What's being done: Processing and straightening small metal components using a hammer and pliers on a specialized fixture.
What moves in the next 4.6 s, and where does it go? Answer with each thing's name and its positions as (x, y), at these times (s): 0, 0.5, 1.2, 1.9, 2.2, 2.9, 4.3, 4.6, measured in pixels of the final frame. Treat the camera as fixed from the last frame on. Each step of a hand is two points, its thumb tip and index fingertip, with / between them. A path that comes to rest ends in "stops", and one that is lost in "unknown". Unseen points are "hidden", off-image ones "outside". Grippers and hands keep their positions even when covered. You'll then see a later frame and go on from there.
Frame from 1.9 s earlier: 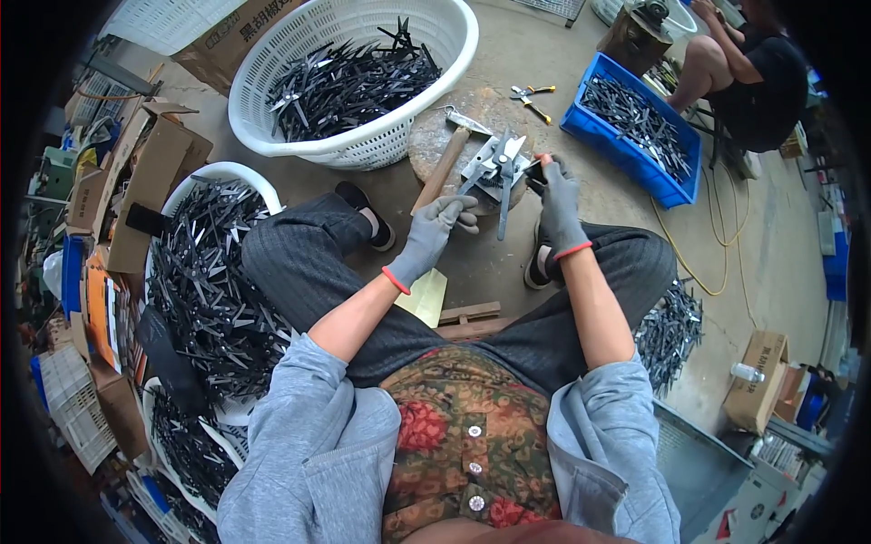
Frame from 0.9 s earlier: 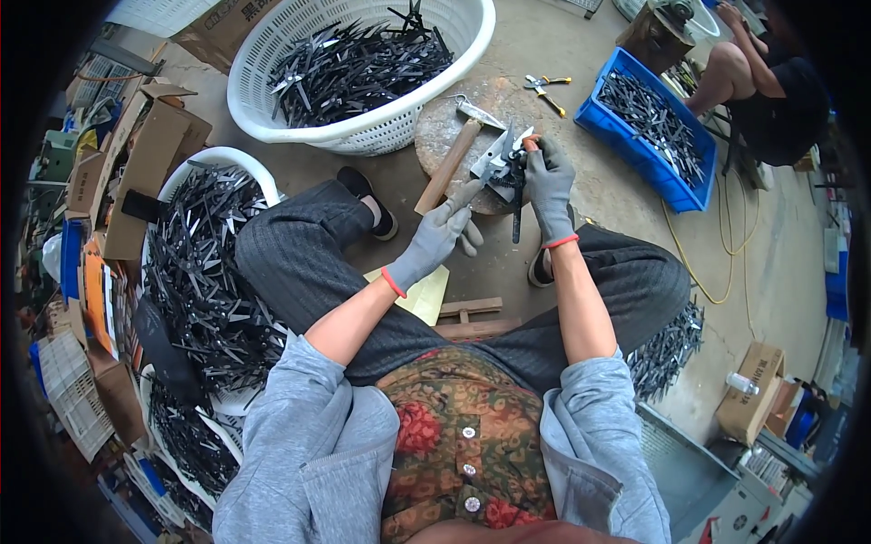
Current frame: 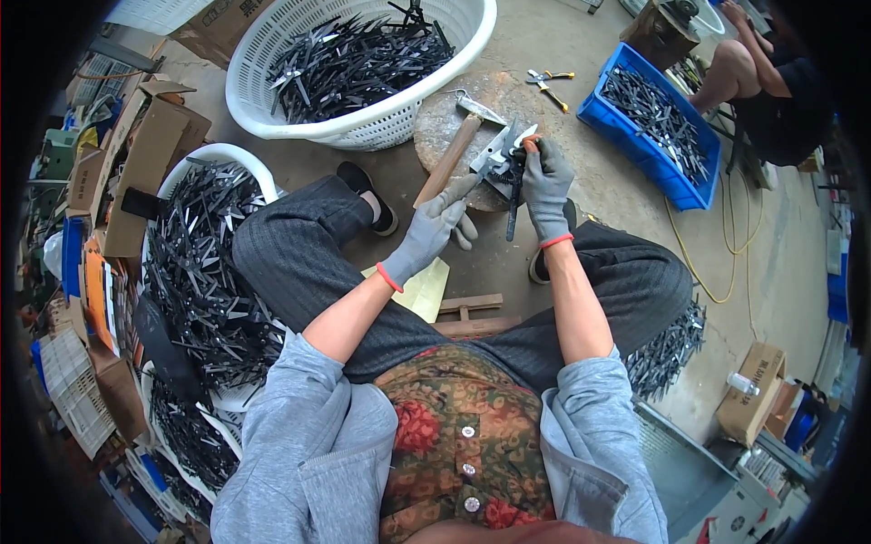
wooden-handled hammer: (455, 148) (455, 148) (455, 148) (460, 133) (451, 104) (463, 124) (510, 117) (508, 119)
left hand: (464, 202)/(471, 182) (456, 188)/(460, 170) (473, 182)/(477, 178) (456, 152)/(441, 138) (446, 129)/(433, 118) (475, 130)/(470, 132) (507, 135)/(487, 116) (498, 143)/(480, 126)
right hand: (530, 142)/(527, 142) (521, 143)/(524, 141) (523, 144)/(524, 142) (511, 147)/(514, 143) (506, 148)/(510, 141) (513, 148)/(515, 141) (505, 143)/(510, 136) (506, 143)/(510, 134)

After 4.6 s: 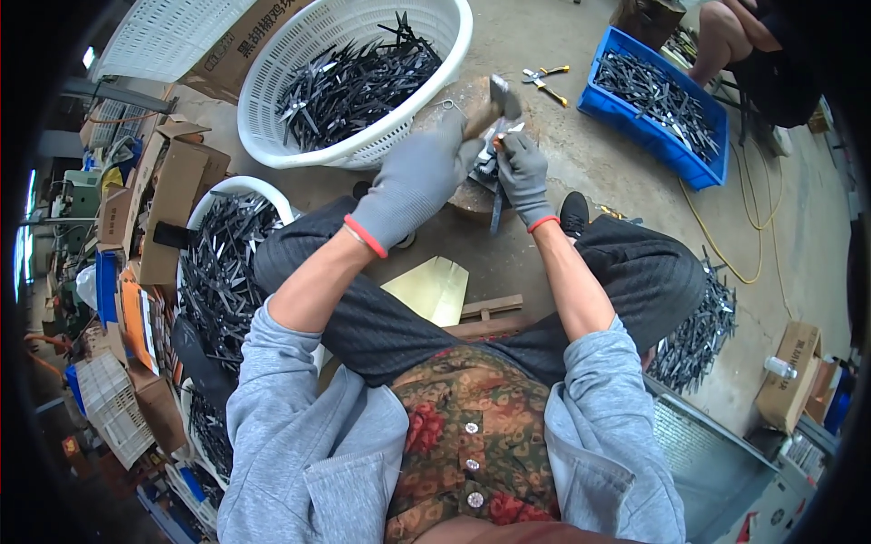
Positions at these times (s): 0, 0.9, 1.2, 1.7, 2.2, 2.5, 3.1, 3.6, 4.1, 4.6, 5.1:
wooden-handled hammer: (475, 124) (472, 132) (456, 98) (461, 135) (441, 100) (421, 165) (432, 160) (431, 159) (428, 158) (433, 141) (475, 139)
left hand: (474, 147)/(457, 134) (474, 151)/(458, 139) (470, 122)/(447, 109) (471, 147)/(451, 132) (442, 127)/(422, 124) (450, 162)/(445, 167) (462, 169)/(455, 181) (461, 169)/(452, 181) (464, 166)/(450, 175) (451, 158)/(435, 154) (478, 155)/(457, 142)
right hand: (497, 146)/(498, 138) (492, 144)/(498, 142) (493, 144)/(496, 139) (490, 143)/(496, 143) (493, 144)/(496, 136) (507, 144)/(504, 139) (520, 135)/(519, 131) (512, 143)/(509, 142) (505, 142)/(506, 143) (498, 143)/(507, 143) (490, 143)/(497, 139)

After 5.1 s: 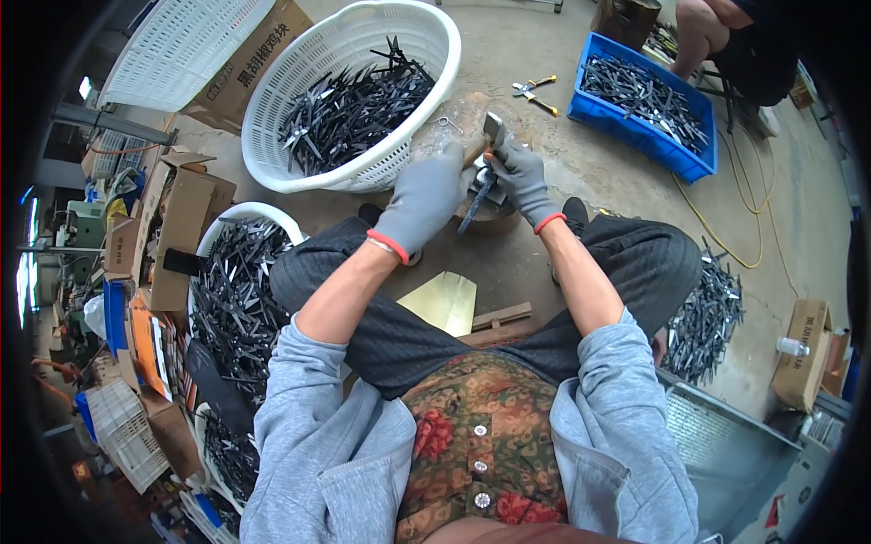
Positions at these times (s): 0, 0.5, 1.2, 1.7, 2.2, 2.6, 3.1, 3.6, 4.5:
wooden-handled hammer: (472, 151) (468, 110) (455, 128) (440, 148) (434, 140) (450, 141) (438, 151) stops
black metal pruning shears: (487, 174) (486, 170) (484, 168) (488, 169) (493, 167) (495, 169) (496, 172) (491, 173) (565, 142)
left hand: (476, 167)/(455, 156) (461, 135)/(440, 126) (463, 142)/(438, 138) (452, 165)/(435, 165) (440, 154)/(431, 146) (468, 141)/(459, 144) (493, 182)/(481, 173) (488, 183)/(478, 175) (471, 126)/(483, 116)
right hand: (486, 156)/(493, 151) (485, 154)/(493, 153) (487, 152)/(492, 151) (495, 151)/(495, 150) (506, 145)/(502, 149) (502, 153)/(502, 156) (497, 149)/(495, 154) (483, 234)/(488, 246) (570, 133)/(558, 137)

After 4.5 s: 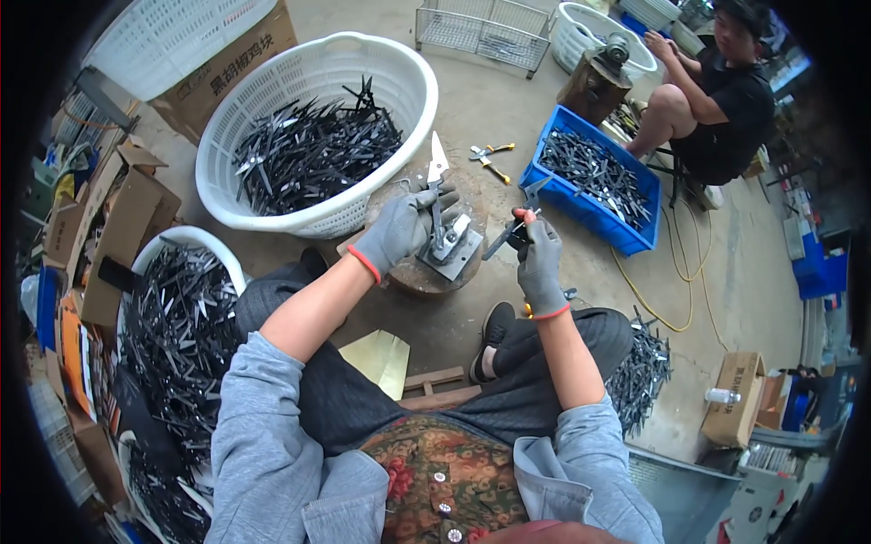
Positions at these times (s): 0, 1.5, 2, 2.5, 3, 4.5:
black metal pruning shears: (521, 220) (560, 181) hidden hidden hidden hidden
left hand: (433, 192)/(446, 183) (507, 194)/(519, 187) (476, 192)/(479, 195) (488, 221)/(485, 224) (408, 197)/(409, 191) (439, 241)/(442, 232)
right hand: (529, 213)/(515, 214) (534, 193)/(521, 195) (610, 337)/(605, 336) (543, 338)/(539, 334) (625, 302)/(625, 297) (592, 343)/(585, 337)

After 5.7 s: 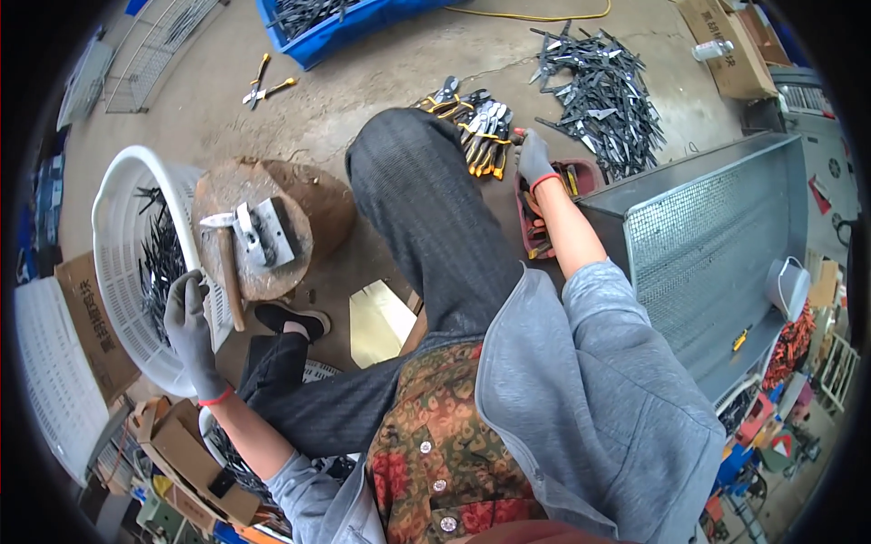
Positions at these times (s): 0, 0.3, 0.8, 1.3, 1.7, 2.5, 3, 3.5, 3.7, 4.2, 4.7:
wooden-handled hammer: (227, 261) (227, 261) (227, 261) (227, 261) (227, 261) (227, 261) (235, 243) (214, 274) (234, 281) (188, 293) (134, 365)
black metal pruning shears with spring: (578, 131) (578, 131) (577, 125) (571, 49) (140, 288) (179, 321) (241, 270) (247, 255) stops
left hand: (190, 282)/(195, 274) (175, 272)/(181, 268) (181, 264)/(188, 261) (169, 250)/(174, 238) (209, 291)/(238, 248) (264, 300)/(299, 300) (249, 258)/(230, 257) (237, 297)/(248, 294) (254, 297)/(247, 299) (218, 322)/(208, 319) (184, 349)/(186, 338)
right hand: (521, 130)/(516, 130) (558, 132)/(552, 129) (580, 130)/(575, 132) (575, 75)/(572, 81) (268, 127)/(270, 143) (262, 259)/(274, 269) (295, 225)/(319, 234) (290, 219)/(316, 221) stops

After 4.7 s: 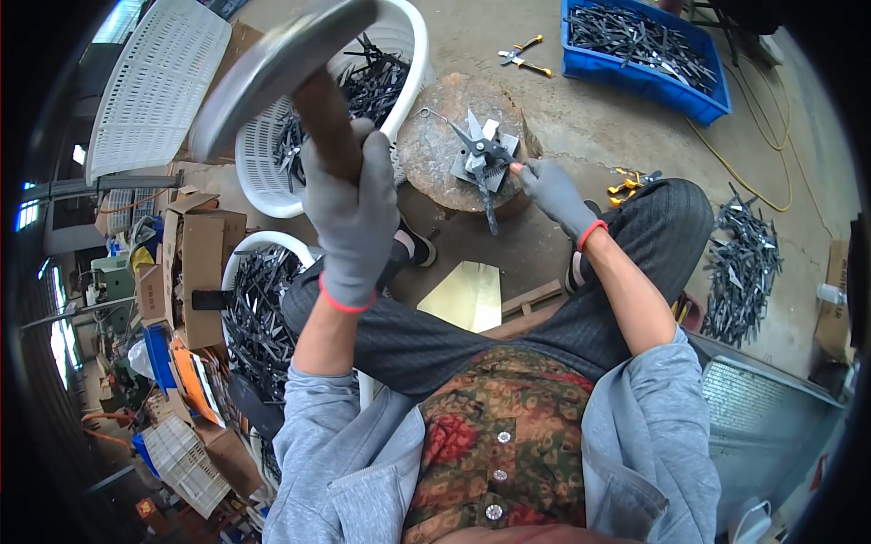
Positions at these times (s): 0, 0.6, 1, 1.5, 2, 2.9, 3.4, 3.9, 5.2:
wooden-handled hammer: (324, 122) (439, 156) (438, 150) (433, 142) (432, 137) (395, 130) (397, 162) (437, 155) (446, 196)
left hand: (390, 160)/(391, 157) (430, 183)/(420, 174) (421, 180)/(417, 172) (440, 177)/(423, 167) (429, 174)/(413, 168) (404, 168)/(391, 172) (427, 179)/(410, 175) (442, 187)/(426, 182) (479, 204)/(475, 213)
right hand: (511, 165)/(525, 186) (511, 155)/(521, 177) (510, 159)/(524, 182) (503, 160)/(521, 184) (502, 158)/(518, 182) (503, 158)/(517, 182) (504, 160)/(521, 183) (505, 158)/(524, 182) (538, 170)/(537, 185)

